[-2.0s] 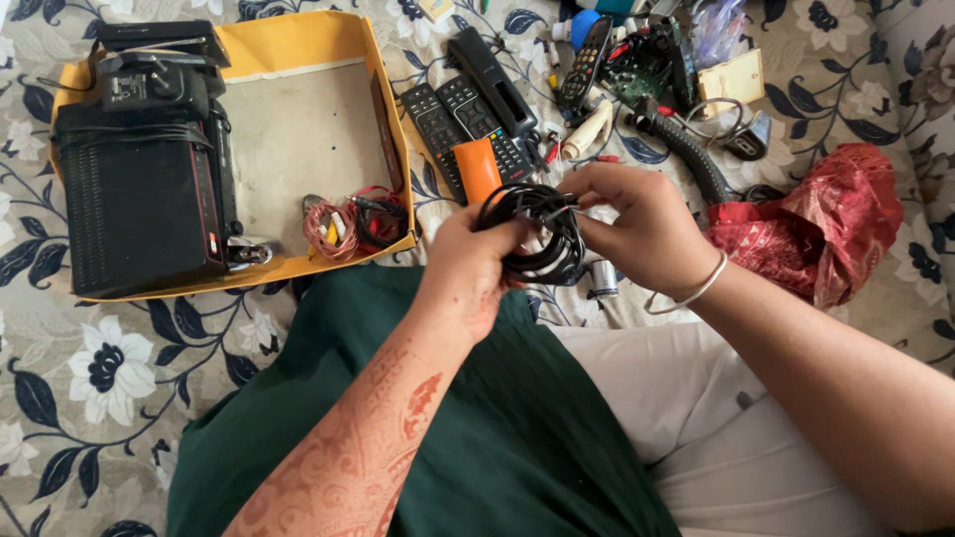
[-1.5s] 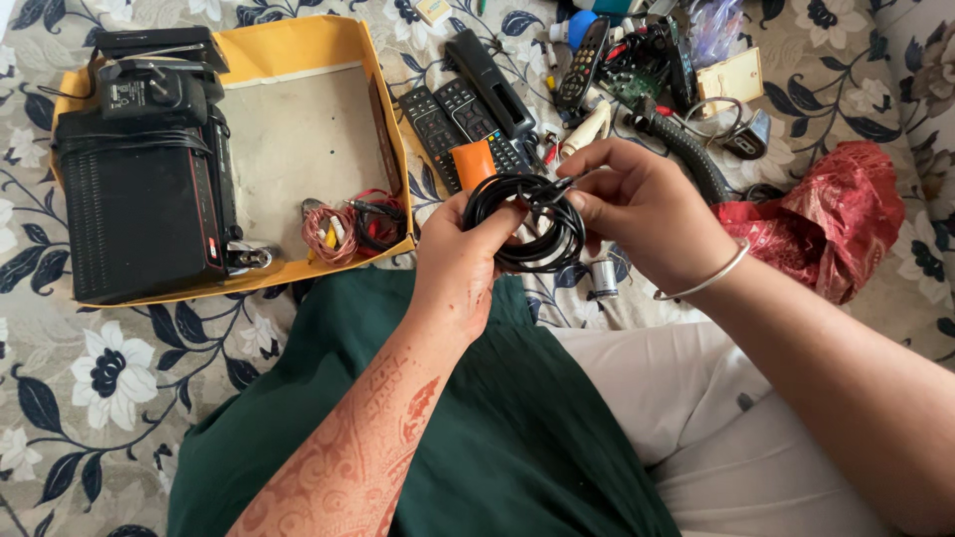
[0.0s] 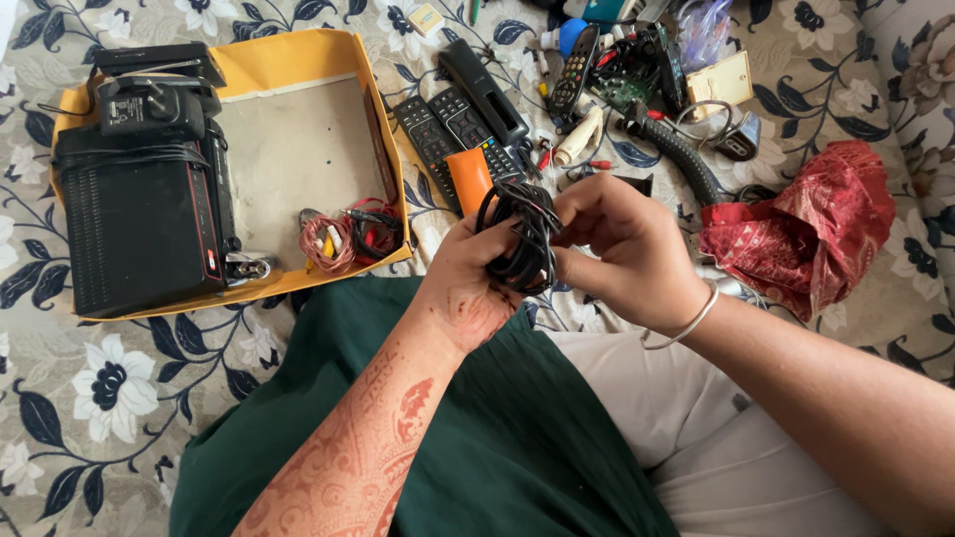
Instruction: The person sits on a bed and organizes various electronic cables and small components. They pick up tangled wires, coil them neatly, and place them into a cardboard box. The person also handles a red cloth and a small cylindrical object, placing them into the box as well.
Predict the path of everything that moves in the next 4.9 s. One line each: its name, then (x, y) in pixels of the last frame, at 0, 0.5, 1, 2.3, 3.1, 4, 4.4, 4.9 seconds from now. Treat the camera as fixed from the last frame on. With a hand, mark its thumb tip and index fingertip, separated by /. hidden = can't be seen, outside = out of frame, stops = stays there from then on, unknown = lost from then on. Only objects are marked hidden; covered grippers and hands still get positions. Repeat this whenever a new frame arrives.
black coiled cable: (519, 236) (511, 238) (504, 239) (519, 239) (523, 229) (523, 220) (509, 221) (537, 247)
left hand: (513, 225)/(525, 217) (504, 211)/(500, 191) (500, 218)/(504, 195) (516, 213)/(514, 189) (507, 198)/(512, 187) (503, 187)/(511, 188) (489, 194)/(501, 187) (525, 208)/(533, 207)
right hand: (551, 260)/(566, 226) (562, 257)/(569, 232) (558, 253)/(557, 223) (576, 248)/(571, 226) (582, 223)/(593, 213) (596, 184)/(617, 178) (615, 166)/(592, 155) (605, 191)/(568, 160)

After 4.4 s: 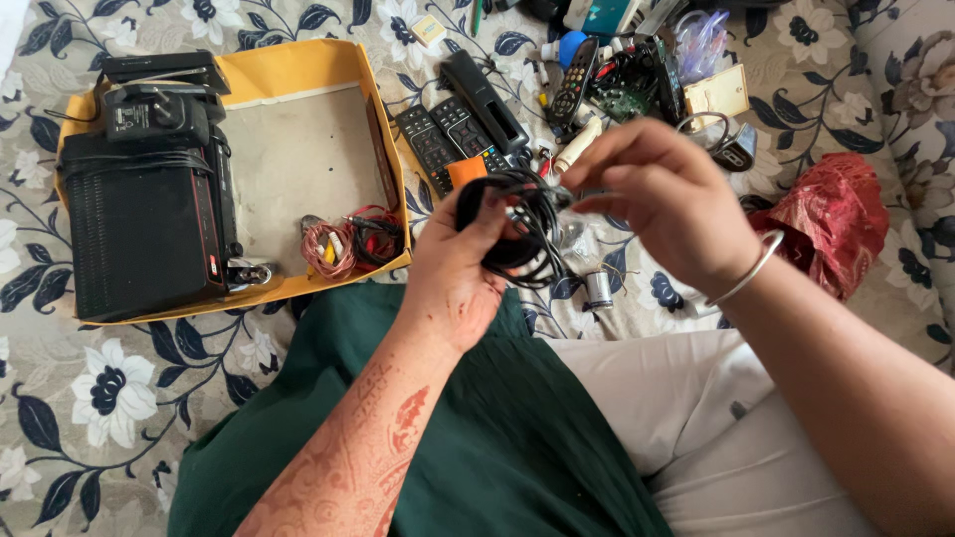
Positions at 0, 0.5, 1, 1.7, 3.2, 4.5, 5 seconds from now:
black coiled cable: (510, 227) (538, 252) (553, 291) (522, 249) (512, 236) stops
left hand: (491, 199)/(502, 193) (526, 214)/(534, 213) (557, 260)/(551, 260) (512, 211)/(509, 228) (488, 194)/(495, 211) (499, 192)/(503, 206) (497, 193)/(486, 201)
right hand: (615, 173)/(592, 162) (605, 198)/(569, 167) (599, 182)/(591, 184) (587, 186)/(567, 192) (556, 225)/(546, 220) (585, 218)/(551, 208) (566, 230)/(561, 204)

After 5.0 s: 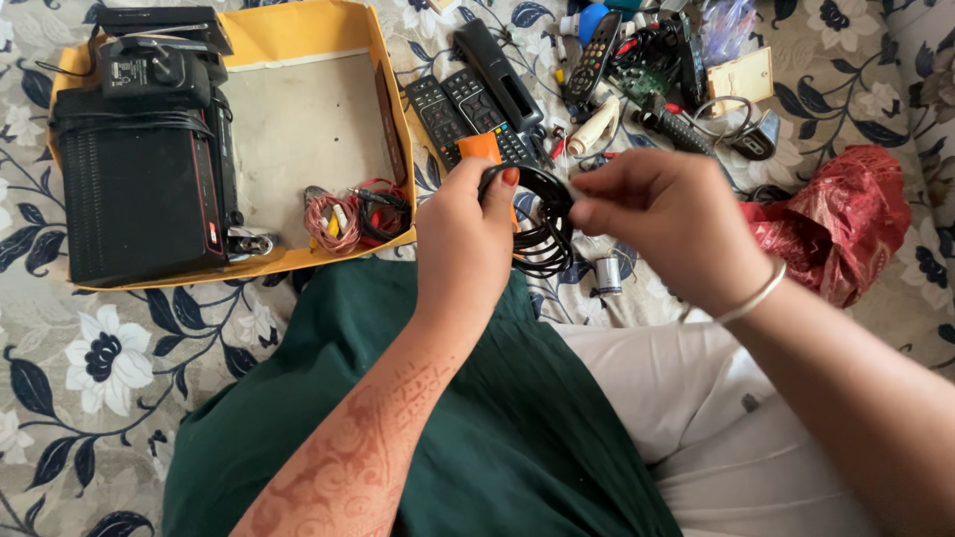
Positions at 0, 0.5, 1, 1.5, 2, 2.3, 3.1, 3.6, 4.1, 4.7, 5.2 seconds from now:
black coiled cable: (530, 219) (544, 210) (546, 215) (458, 165) (346, 193) (256, 199) (262, 213) (277, 230) (285, 218) (277, 220) (295, 224)
left hand: (512, 172)/(500, 180) (530, 185)/(537, 197) (510, 187)/(526, 208) (408, 146)/(427, 156) (311, 178)/(324, 194) (225, 187)/(234, 196) (215, 215)/(213, 221) (269, 222)/(239, 241) (276, 234)/(268, 227) (300, 262)/(308, 256) (264, 210)/(256, 212)
right hand: (582, 213)/(577, 186) (573, 213)/(567, 177) (577, 200)/(569, 178) (576, 206)/(574, 209) (558, 277)/(553, 257) (561, 277)/(554, 257) (558, 280)/(555, 258) (558, 282)/(555, 260) (558, 284)/(553, 265) (556, 286)/(552, 266) (581, 265)/(574, 241)

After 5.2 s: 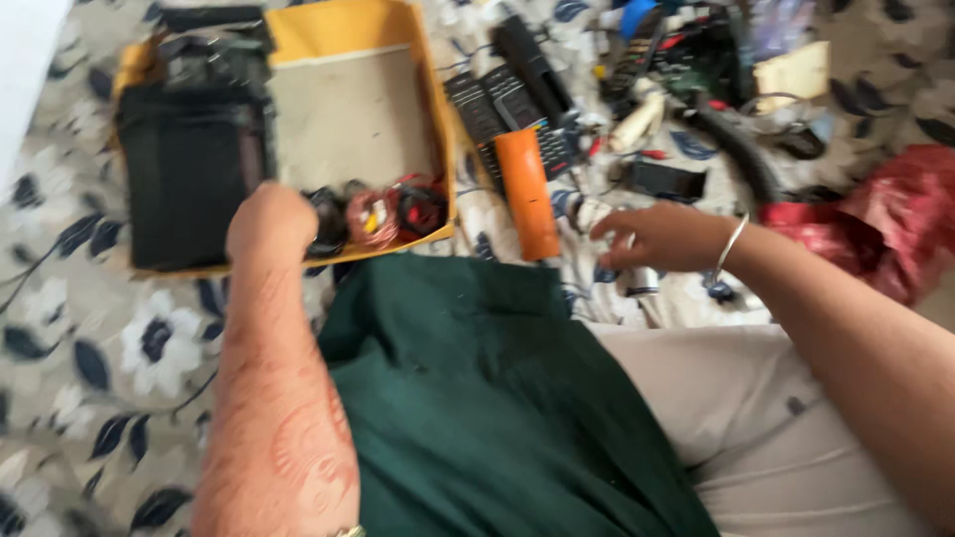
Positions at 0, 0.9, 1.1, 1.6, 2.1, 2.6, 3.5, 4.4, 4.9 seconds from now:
pale yellow square plate: (792, 73) (792, 73) (792, 73) (792, 73) (792, 73) (776, 91) (742, 128) (765, 175) (765, 175)
black ribbed hose: (742, 146) (742, 146) (742, 146) (742, 146) (742, 146) (742, 146) (673, 208) (679, 217) (679, 217)
green circuit board: (673, 87) (673, 87) (673, 87) (673, 87) (673, 87) (673, 87) (645, 108) stops
left hand: (293, 208)/(285, 209) (447, 157)/(440, 150) (436, 142)/(435, 123) (448, 156)/(423, 111) (448, 147)/(446, 144) (444, 150)/(445, 149) stops
right hand: (604, 264)/(596, 239) (737, 134)/(747, 154) (792, 96)/(791, 123) (817, 142)/(845, 137) (773, 121)/(805, 86) (736, 79)/(754, 40) (646, 169)/(647, 144) (749, 82)/(762, 52) (770, 39)/(790, 14)

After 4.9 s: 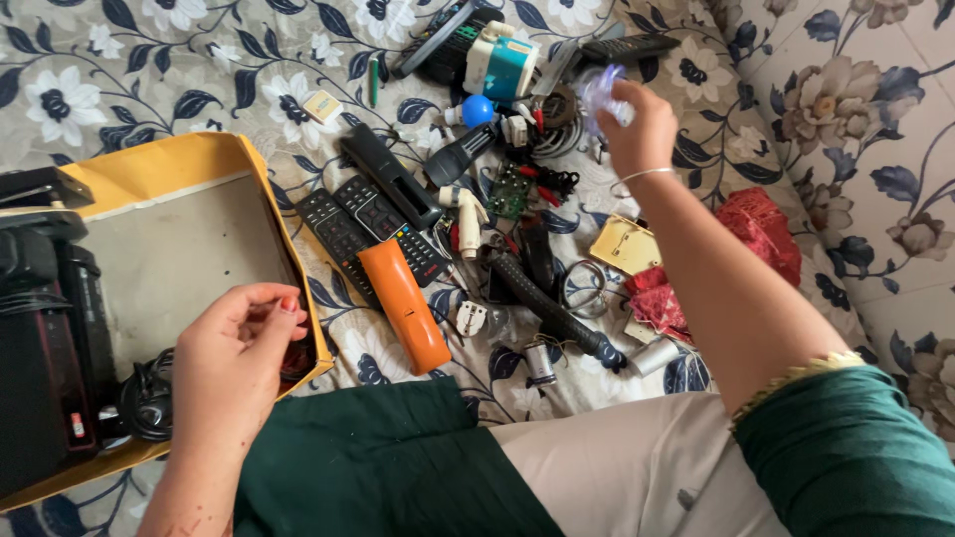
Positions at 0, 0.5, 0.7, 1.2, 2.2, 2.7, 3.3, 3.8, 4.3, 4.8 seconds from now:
translucent purple coiled tube: (603, 95) (600, 91) (639, 105) (498, 144) (318, 274) (94, 332) (97, 293) (99, 307) (127, 300) (127, 300)
left hand: (293, 303)/(296, 295) (294, 307)/(299, 298) (296, 307)/(300, 298) (322, 299)/(320, 281) (316, 291)/(302, 261) (94, 312)/(56, 339) (119, 291)/(81, 303) (118, 310)/(42, 338) (173, 295)/(126, 272) (191, 266)/(167, 262)
right hand: (599, 114)/(610, 90) (586, 117)/(586, 108) (658, 79)/(662, 68) (529, 104)/(539, 98) (405, 250)/(403, 247) (415, 268)/(415, 266) (410, 293)/(413, 297) (409, 306)/(409, 306) (402, 312)/(405, 311) (561, 129)/(564, 132)

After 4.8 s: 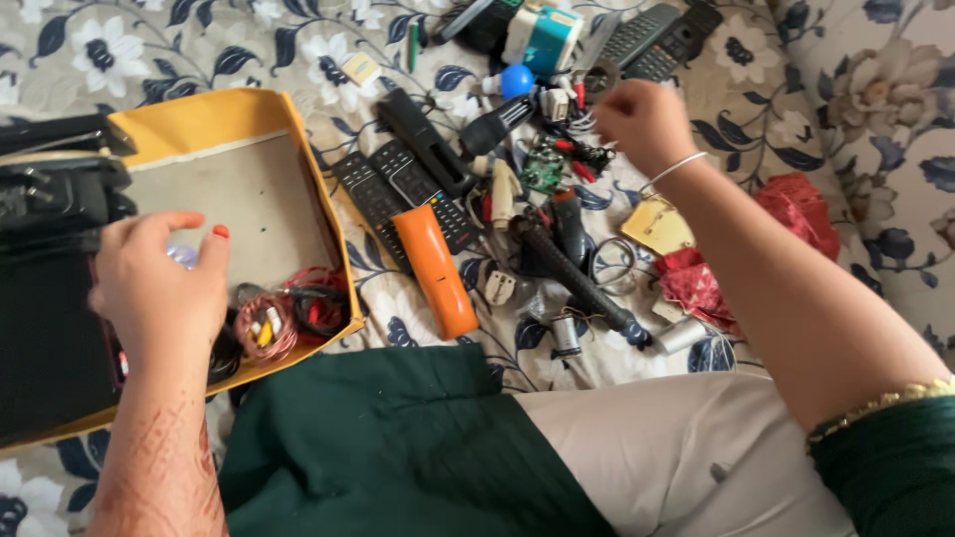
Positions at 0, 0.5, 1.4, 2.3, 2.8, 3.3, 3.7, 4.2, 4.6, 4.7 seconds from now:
grey coiled cable: (585, 110) (585, 110) (602, 102) (444, 227) (445, 267) (445, 274) (416, 267) (434, 300) (441, 297) (444, 295)
brown tape roll: (598, 79) (598, 79) (614, 90) (579, 116) stops
left hand: (223, 235)/(200, 230) (300, 247)/(302, 237) (318, 265)/(321, 248) (426, 265)/(405, 225) (418, 267)/(410, 270) (424, 256)/(444, 270) (387, 247)/(414, 255) (434, 271)/(450, 292) (427, 264)/(448, 281) (427, 264)/(447, 279)
right hand: (597, 110)/(600, 114) (664, 125)/(668, 122) (630, 114)/(621, 110) (477, 203)/(468, 205) (468, 248)/(464, 244) (459, 247)/(447, 246) (450, 294)/(449, 277) (461, 343)/(454, 325) (461, 319)/(468, 311) (461, 313)/(470, 307)

